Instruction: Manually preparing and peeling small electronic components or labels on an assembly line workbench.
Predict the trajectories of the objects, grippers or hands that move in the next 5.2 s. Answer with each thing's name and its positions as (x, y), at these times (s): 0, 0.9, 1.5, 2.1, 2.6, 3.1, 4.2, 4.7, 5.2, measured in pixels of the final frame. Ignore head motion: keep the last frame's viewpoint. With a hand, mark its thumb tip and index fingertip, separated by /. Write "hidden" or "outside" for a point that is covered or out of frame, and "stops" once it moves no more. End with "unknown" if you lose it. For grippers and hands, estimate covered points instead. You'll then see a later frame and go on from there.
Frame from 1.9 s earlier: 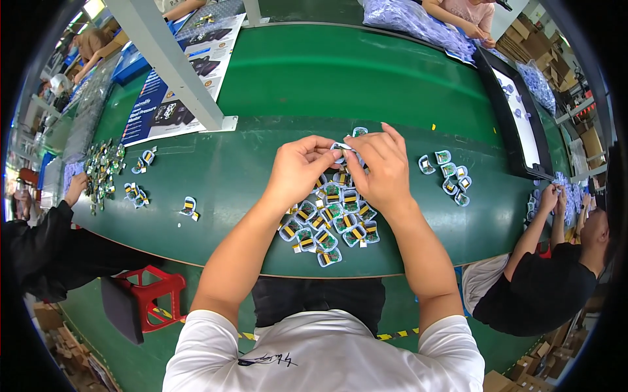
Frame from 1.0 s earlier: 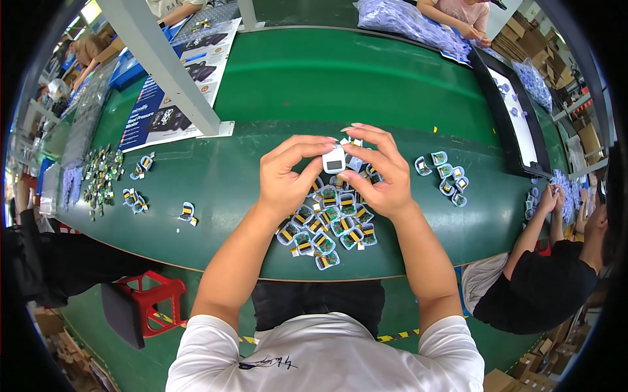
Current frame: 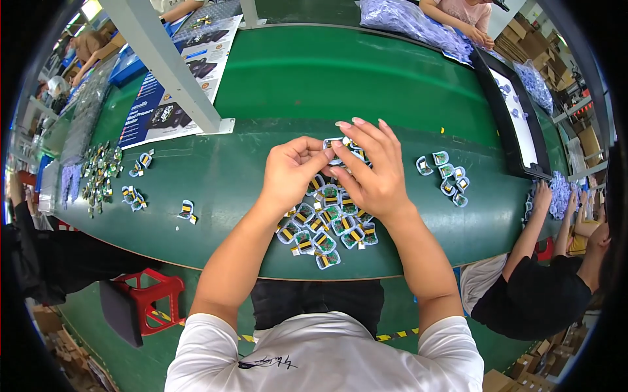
left hand: (329, 152)/(332, 147) (324, 154)/(329, 157) (328, 163)/(330, 166) (322, 155)/(327, 157) (319, 154)/(323, 159) (323, 152)/(327, 153) (329, 153)/(334, 144) (330, 150)/(333, 150) (328, 152)/(330, 155)
right hand: (338, 168)/(336, 149) (342, 171)/(335, 151) (337, 180)/(328, 156) (379, 141)/(380, 126) (387, 134)/(388, 131) (383, 136)/(382, 126) (352, 164)/(344, 147) (345, 164)/(338, 145) (354, 159)/(349, 143)

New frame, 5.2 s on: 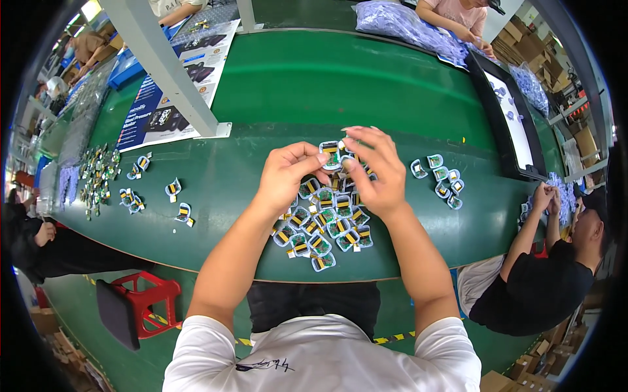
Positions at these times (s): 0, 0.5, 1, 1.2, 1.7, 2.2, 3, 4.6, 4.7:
small white plastic housing with circuit board and display: (331, 155) (342, 173) (341, 174) (333, 166) (329, 165) (316, 144) (319, 147) (326, 151) (326, 151)
protective film with yellow pull tab: hidden hidden hidden hidden hidden (374, 118) (389, 123) stops
left hand: (322, 155)/(325, 159) (328, 168)/(334, 163) (329, 173)/(333, 164) (326, 166)/(330, 155) (321, 167)/(325, 157) (308, 144)/(312, 136) (309, 147)/(315, 139) (318, 154)/(322, 142) (318, 154)/(322, 142)
right hand: (348, 162)/(343, 146) (350, 169)/(351, 168) (347, 170)/(347, 170) (344, 168)/(345, 166) (342, 160)/(343, 154) (372, 125)/(367, 109) (337, 172)/(333, 165) (345, 164)/(349, 158) (343, 166)/(347, 159)

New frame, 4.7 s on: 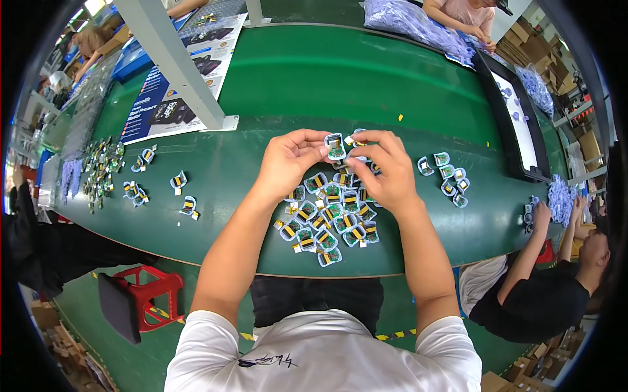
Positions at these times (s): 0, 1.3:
small white plastic housing with circuit board and display: (335, 146) (419, 154)
left hand: (326, 148)/(330, 137) (312, 185)/(319, 170)
right hand: (352, 161)/(356, 154) (414, 156)/(419, 141)

